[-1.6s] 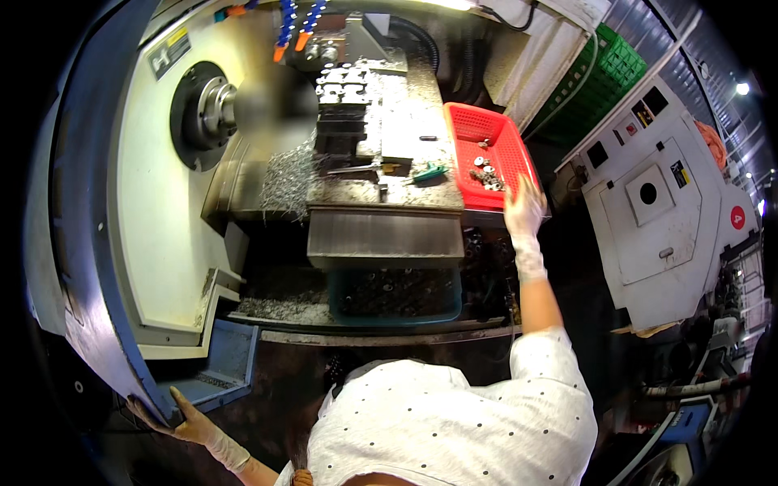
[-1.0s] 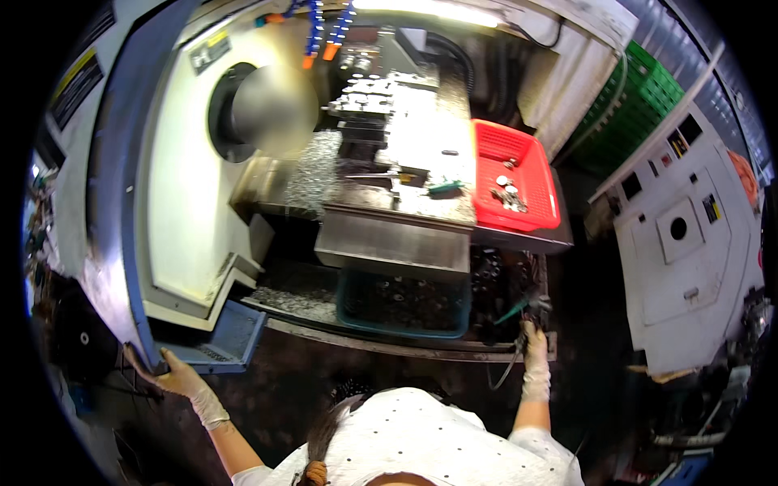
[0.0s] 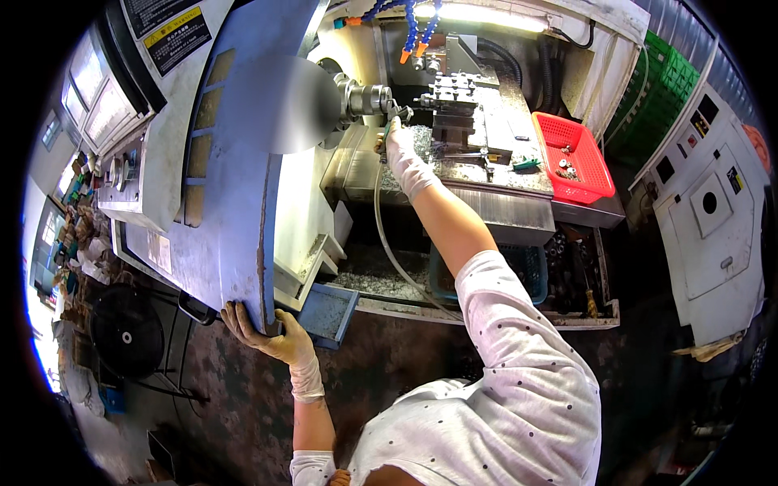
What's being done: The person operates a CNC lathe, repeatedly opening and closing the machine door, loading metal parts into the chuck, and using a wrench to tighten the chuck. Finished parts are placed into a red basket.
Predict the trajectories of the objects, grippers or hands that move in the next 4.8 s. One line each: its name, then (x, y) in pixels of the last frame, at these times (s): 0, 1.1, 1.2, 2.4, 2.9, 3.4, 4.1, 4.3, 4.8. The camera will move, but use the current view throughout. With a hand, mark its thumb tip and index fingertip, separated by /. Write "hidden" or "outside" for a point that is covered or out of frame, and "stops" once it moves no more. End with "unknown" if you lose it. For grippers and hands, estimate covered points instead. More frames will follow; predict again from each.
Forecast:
air blow gun with hose: (394, 122) (577, 289) (577, 289) hidden hidden hidden hidden hidden hidden
small round metal part: hidden (508, 263) (506, 259) (393, 93) (387, 98) (399, 95) (379, 94) (379, 94) hidden
left hand: (269, 317)/(234, 306) (245, 322)/(208, 319) (246, 320)/(208, 316) (270, 337)/(234, 330) (149, 276)/(121, 267) (117, 185)/(112, 163) (155, 192)/(125, 195) (275, 400)/(251, 400) outside
right hand: (397, 113)/(386, 126) (507, 269)/(510, 259) (502, 262)/(504, 253) (382, 98)/(396, 95) (380, 95)/(388, 99) (387, 95)/(405, 94) (370, 322)/(355, 318) (393, 378)/(385, 379) (384, 469)/(383, 464)

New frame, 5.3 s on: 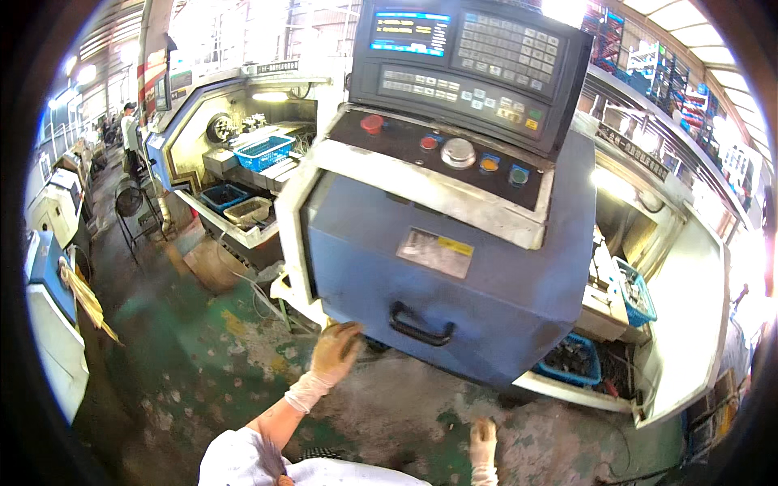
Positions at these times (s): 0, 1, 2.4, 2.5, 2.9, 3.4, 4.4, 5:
L-shaped hex wrench: hidden (590, 283) (521, 222) (521, 222) (515, 225) (518, 225) (527, 228) (528, 225)
round steel lathe chuck: hidden (522, 210) (522, 210) (522, 210) (522, 210) (522, 210) (525, 209) (504, 212)
left hand: (355, 346)/(358, 330) (517, 351)/(512, 330) (461, 389)/(463, 377) (457, 395)/(454, 384) (442, 412)/(431, 405) (501, 361)/(493, 352) (527, 213)/(524, 199) (519, 205)/(514, 197)
right hand: (477, 428)/(478, 423) (557, 307)/(558, 298) (519, 221)/(515, 225) (519, 221)/(514, 225) (517, 221)/(513, 226) (511, 226)/(505, 230) (505, 232)/(504, 239) (511, 231)/(516, 231)

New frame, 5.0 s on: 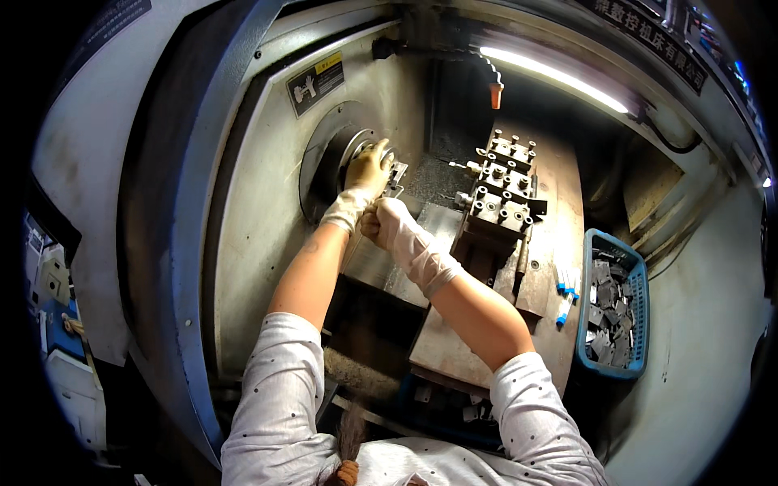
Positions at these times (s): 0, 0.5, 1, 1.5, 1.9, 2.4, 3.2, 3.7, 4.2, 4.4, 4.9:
L-shaped hex wrench: (390, 197) (393, 190) (394, 203) (396, 205) (401, 201) (428, 144) (401, 217) (408, 203) (385, 229) stops
left hand: (391, 155)/(386, 140) (396, 150)/(392, 142) (397, 155)/(395, 151) (391, 156)/(382, 139) (404, 151)/(394, 150) (405, 146)/(397, 141) (353, 278)/(347, 264) (367, 278)/(364, 265) (363, 282)/(360, 269) (362, 281)/(358, 269) (377, 189)/(373, 180)
right hand: (371, 207)/(373, 209) (365, 203)/(361, 209) (365, 216)/(361, 220) (380, 221)/(377, 229) (396, 218)/(402, 225) (415, 156)/(415, 152) (388, 195)/(394, 165) (409, 192)/(416, 181) (394, 194)/(399, 166) (389, 194)/(396, 167) (389, 161)/(398, 173)

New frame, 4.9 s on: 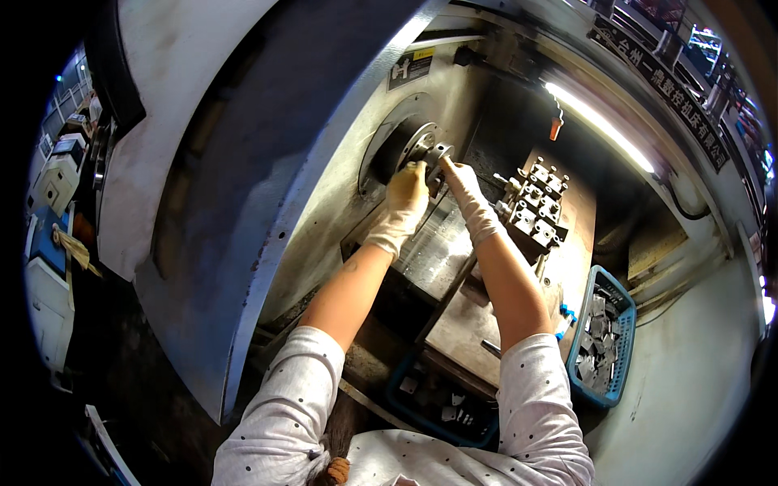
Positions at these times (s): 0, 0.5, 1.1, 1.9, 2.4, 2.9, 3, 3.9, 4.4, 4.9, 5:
square metal plate with holes: (438, 174) (472, 199) hidden hidden hidden hidden hidden hidden hidden hidden hidden
square metal plate with holes: hidden hidden hidden hidden hidden (425, 398) (410, 382) (422, 167) (439, 159) (434, 167) (438, 169)
left hand: (423, 180)/(422, 171) (438, 224)/(433, 204) (429, 405)/(425, 392) (454, 383)/(454, 371) (449, 380)/(451, 371) (420, 398)/(417, 391) (400, 390)/(398, 385) (423, 164)/(416, 157) (438, 152)/(438, 139) (425, 172)/(414, 125) (427, 176)/(417, 126)
right hand: (440, 158)/(442, 171) (463, 214)/(481, 196) (561, 419)/(577, 410) (536, 455)/(545, 445) (513, 448)/(520, 438) (436, 400)/(432, 396) (420, 387)/(416, 384) (493, 393)/(495, 380) (480, 403)/(482, 392) (479, 403)/(479, 394) (476, 398)/(475, 388)

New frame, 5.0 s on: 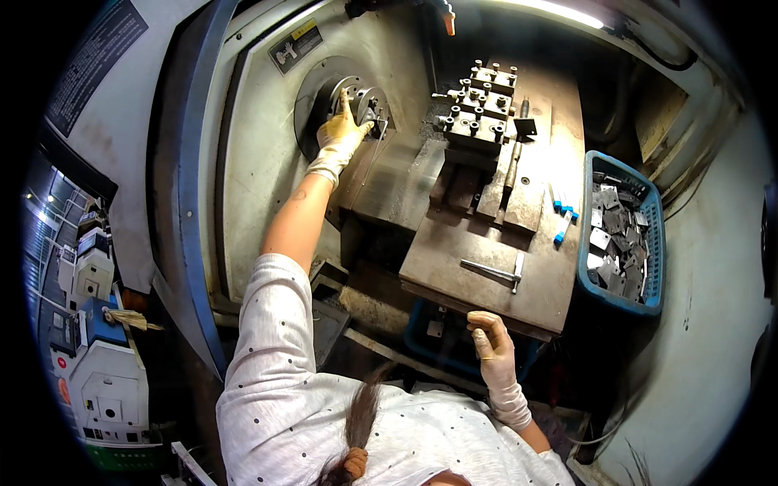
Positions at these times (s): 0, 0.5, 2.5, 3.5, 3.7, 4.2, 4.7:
L-shaped hex wrench: (374, 152) (374, 152) (395, 136) (395, 143) (384, 142) (402, 142) (386, 139)
square metal plate with holes: (370, 115) (358, 112) (352, 113) (352, 96) stops
left hand: (371, 125)/(340, 88) (372, 120)/(356, 86) (379, 128)/(352, 112) (378, 95)/(374, 90) stops
right hand: (474, 330)/(471, 319) (388, 172)/(382, 168) (398, 142)/(400, 139) (393, 152)/(385, 167) (384, 153)/(372, 171) (396, 154)/(394, 166) (384, 147)/(371, 174)

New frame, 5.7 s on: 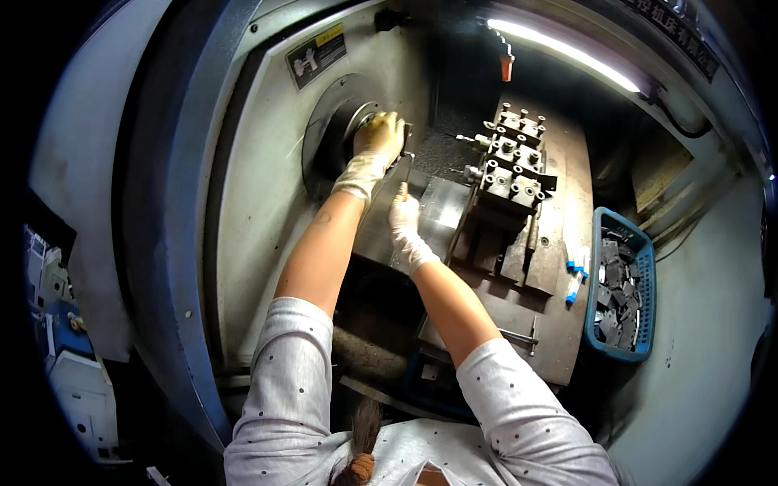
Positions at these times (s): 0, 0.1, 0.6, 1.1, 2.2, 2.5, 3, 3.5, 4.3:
L-shaped hex wrench: (408, 171) (416, 173) (433, 179) (509, 288) hidden hidden hidden hidden hidden
round steel lathe chuck: (379, 137) (386, 140) (388, 133) (368, 160) hidden hidden hidden hidden hidden
left hand: (404, 123)/(398, 117) (403, 127)/(397, 118) (410, 118)/(403, 120) (457, 165)/(421, 130) outside unknown
right hand: (403, 183)/(395, 201) (409, 183)/(403, 194) (421, 183)/(408, 201) (535, 305)/(526, 289) (317, 475)/(306, 472) outside unknown

